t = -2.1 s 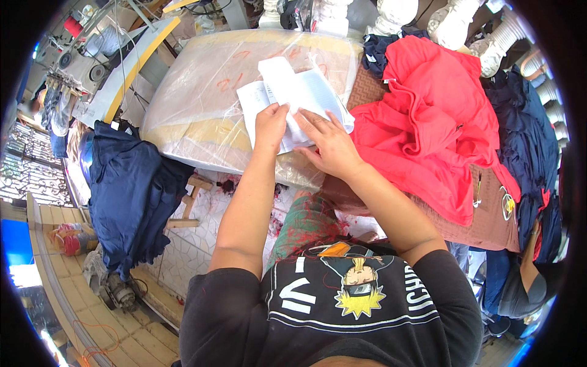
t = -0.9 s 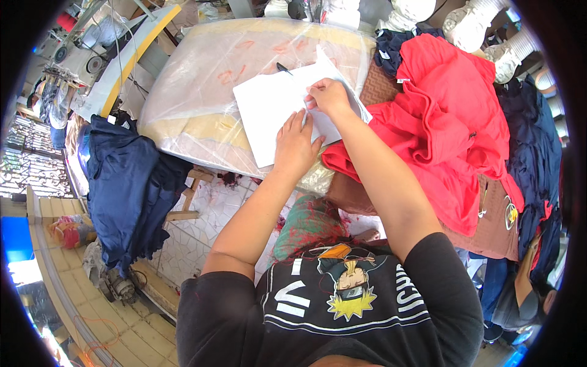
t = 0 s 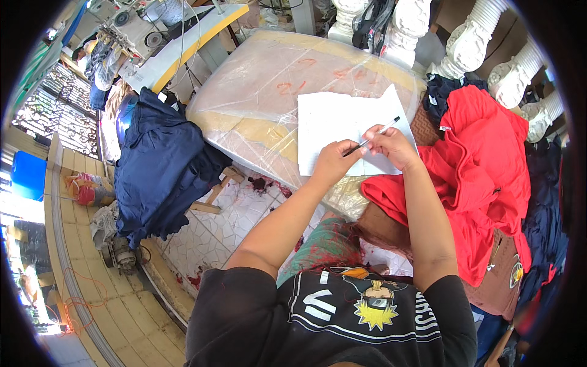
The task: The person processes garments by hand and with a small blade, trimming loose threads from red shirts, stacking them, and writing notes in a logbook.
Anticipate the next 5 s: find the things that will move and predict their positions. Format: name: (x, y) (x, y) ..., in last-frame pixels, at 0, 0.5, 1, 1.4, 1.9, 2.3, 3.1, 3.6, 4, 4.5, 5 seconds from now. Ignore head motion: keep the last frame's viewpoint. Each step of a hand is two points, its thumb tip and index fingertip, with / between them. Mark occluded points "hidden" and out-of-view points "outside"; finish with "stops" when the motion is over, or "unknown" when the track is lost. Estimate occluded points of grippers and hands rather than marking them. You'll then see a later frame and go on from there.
clear ballpoint pen: (374, 135) (397, 126) (403, 118) (375, 114) (376, 111) (381, 112) (354, 104) (336, 111) (335, 115) (334, 127) (332, 129)
black pen cap: (351, 150) (351, 152) (357, 168) (355, 162) (354, 160) (355, 160) (347, 163) (333, 161) (328, 175) hidden hidden
left hand: (362, 150)/(358, 152) (359, 152)/(354, 158) (360, 174)/(354, 168) (358, 167)/(351, 161) (358, 165)/(350, 159) (359, 166)/(351, 160) (351, 169)/(343, 164) (337, 167)/(329, 161) (333, 182)/(325, 175) unknown
right hand: (372, 131)/(369, 134) (395, 116)/(388, 122) (386, 113)/(384, 113) (354, 102)/(352, 109) (356, 101)/(354, 115) (365, 97)/(361, 110) (333, 95)/(334, 107) (310, 111)/(321, 122) (309, 117)/(322, 129) (313, 130)/(324, 140) (313, 131)/(325, 139)

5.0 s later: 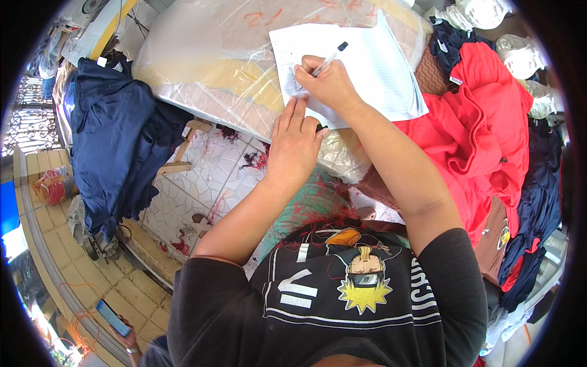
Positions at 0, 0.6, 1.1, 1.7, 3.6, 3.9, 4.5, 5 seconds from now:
white paper logbook: (347, 75) (347, 75) (347, 75) (335, 70) (335, 79) (336, 80) (318, 58) (435, 88)
clear ballpoint pen: (324, 66) (365, 78) (374, 97) (401, 81) (343, 43) (342, 54) hidden hidden
black pen cap: hidden (298, 113) (321, 123) (370, 74) (335, 26) (333, 41) hidden hidden
right hand: (296, 69)/(311, 78) (340, 59)/(328, 86) (368, 88)/(362, 99) (399, 79)/(392, 76) (359, 59)/(351, 55) (355, 68)/(351, 63) (357, 67)/(349, 53) (528, 249)/(543, 229)

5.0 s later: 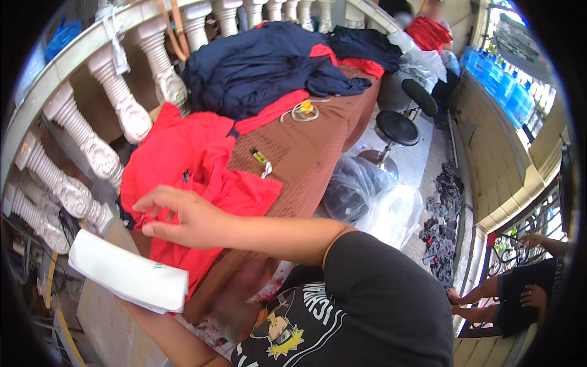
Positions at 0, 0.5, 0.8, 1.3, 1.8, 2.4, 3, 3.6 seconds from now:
white paper logbook: (128, 272) (193, 220) (197, 223) (164, 216) (122, 279) (110, 219) (113, 198) hidden
left hand: (114, 251)/(126, 238) (142, 214)/(153, 197) (153, 209)/(159, 196) (157, 221)/(161, 208) (117, 284)/(117, 274) (110, 224)/(104, 220) (121, 211)/(120, 209) (113, 226)/(113, 222)
right hand: (148, 232)/(138, 208) (192, 230)/(185, 213) (197, 230)/(190, 218) (191, 230)/(186, 223) (207, 247)/(199, 239) (179, 243)/(168, 238) (188, 249)/(177, 244) (174, 241)/(165, 230)

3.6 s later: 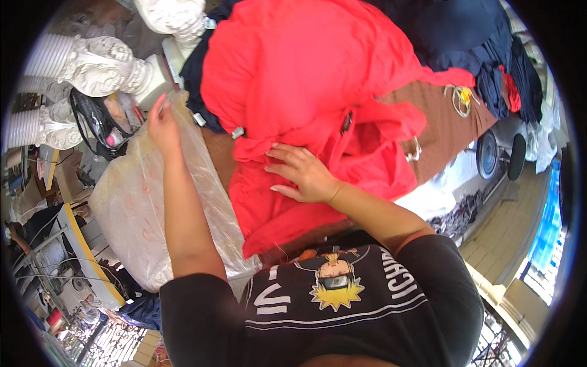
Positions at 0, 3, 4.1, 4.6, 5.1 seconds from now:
yellow and black thread snips: hidden (463, 257) (437, 201) (321, 196) (368, 245)
red shirt with dark neck label: (321, 170) (321, 170) (321, 170) (320, 179) (324, 198)
left hand: (166, 104)/(165, 96) outside (177, 308)/(166, 283) unknown
right hand: (285, 183)/(277, 167) (459, 203)/(452, 203) (427, 161)/(424, 152) (308, 183)/(306, 172) (367, 215)/(364, 210)

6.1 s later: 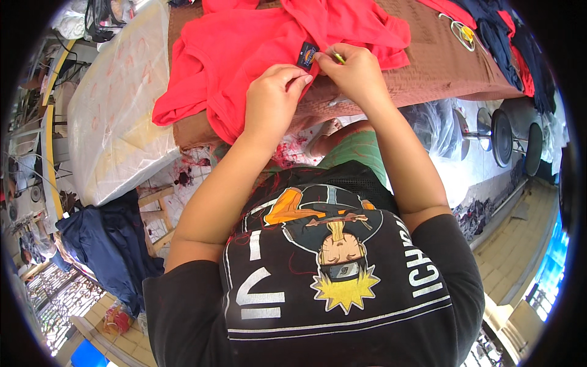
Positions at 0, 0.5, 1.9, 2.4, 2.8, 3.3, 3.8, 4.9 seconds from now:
yellow and black thread snips: (338, 57) (344, 61) (356, 29) (300, 73) (310, 65) (299, 63) (304, 62) (290, 58)
red shirt with dark neck label: (273, 60) (277, 56) (276, 59) (282, 50) (271, 54) (270, 54) (264, 57) (263, 57)
left hand: (309, 79)/(302, 74) (296, 63)/(299, 60) (208, 64)/(201, 56) (269, 73)/(266, 69) (269, 70)/(270, 64) (287, 75)/(284, 70) (279, 62)/(274, 65) (271, 56)/(272, 57)
right hand: (314, 57)/(328, 63) (326, 63)/(338, 69) (332, 31)/(326, 27) (284, 73)/(290, 69) (294, 72)/(297, 71) (294, 64)/(293, 58) (304, 71)/(305, 59) (276, 72)/(278, 69)

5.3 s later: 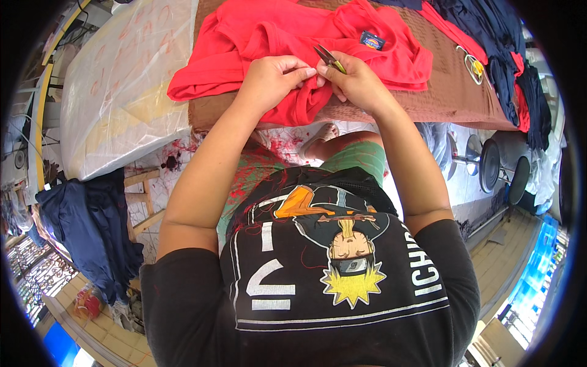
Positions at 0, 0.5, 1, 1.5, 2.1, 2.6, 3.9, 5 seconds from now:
yellow and black thread snips: (331, 61) (331, 71) (330, 75) (341, 82) (335, 83) (340, 69) (318, 60) (317, 52)
red shirt with dark neck label: (298, 51) (298, 54) (297, 55) (301, 63) (301, 63) (301, 63) (299, 56) (275, 53)
left hand: (311, 71)/(309, 72) (309, 69)/(308, 71) (308, 67)/(308, 69) (299, 109)/(292, 99) (279, 69)/(285, 64) (285, 53)/(293, 53) (288, 74)/(287, 58) (302, 66)/(301, 62)
right hand: (318, 71)/(318, 76) (330, 74)/(331, 71) (325, 82)/(326, 76) (326, 86)/(328, 69) (322, 90)/(324, 78) (331, 76)/(331, 62) (305, 65)/(299, 59) (310, 60)/(306, 48)

